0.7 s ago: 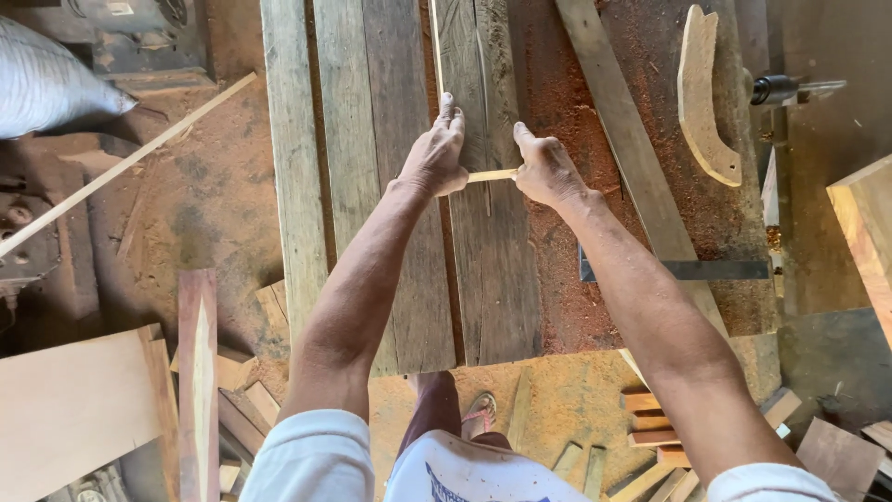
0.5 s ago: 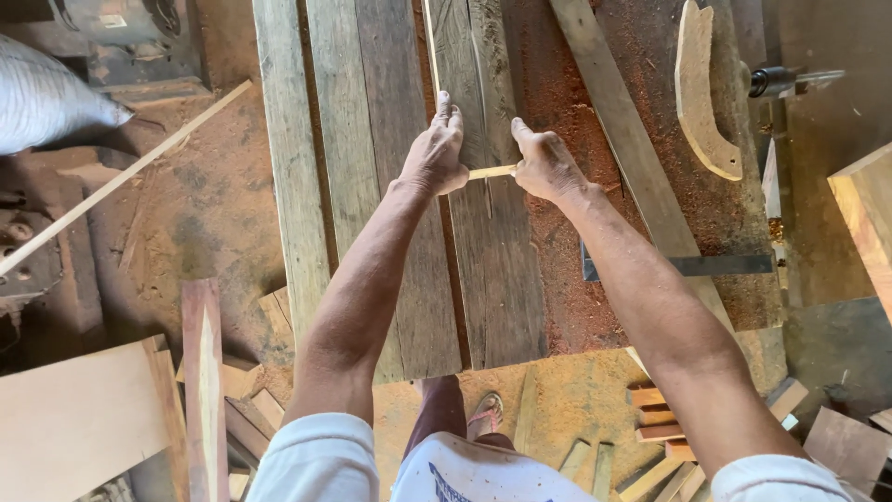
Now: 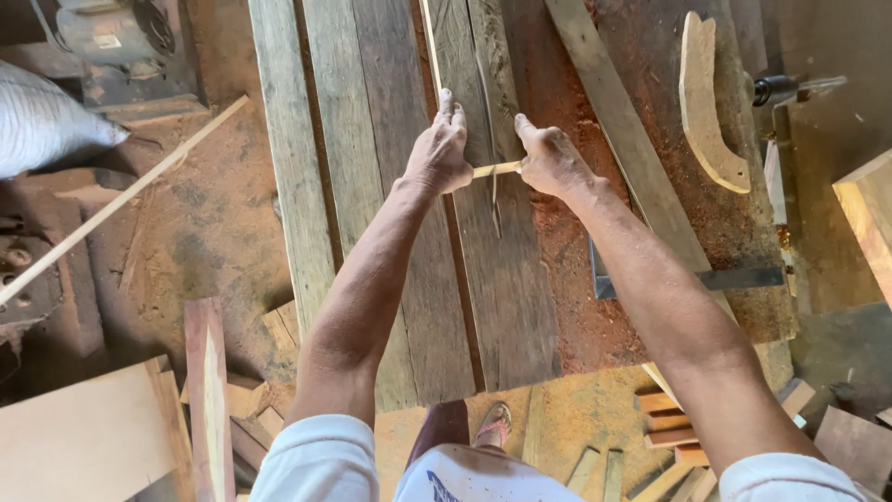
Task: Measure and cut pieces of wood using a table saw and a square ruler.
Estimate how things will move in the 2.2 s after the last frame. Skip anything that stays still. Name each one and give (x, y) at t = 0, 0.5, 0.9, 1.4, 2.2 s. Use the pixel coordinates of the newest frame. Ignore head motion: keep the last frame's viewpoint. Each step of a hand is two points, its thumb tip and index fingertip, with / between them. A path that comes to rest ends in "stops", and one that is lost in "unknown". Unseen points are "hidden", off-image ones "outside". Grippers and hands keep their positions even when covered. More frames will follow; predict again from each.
long weathered wooden board: (459, 78) (409, 29) (400, 28) (377, 117) (407, 436)
long weathered wooden board: (496, 78) (550, 34) (546, 35) (569, 33) (485, 400)
left hand: (453, 167)/(452, 101) (359, 108)/(380, 47) (388, 94)/(383, 76) (341, 247)/(344, 239) outside/(477, 462)
right hand: (527, 156)/(523, 113) (596, 111)/(598, 69) (568, 121)/(595, 73) (610, 89)/(602, 85) outside

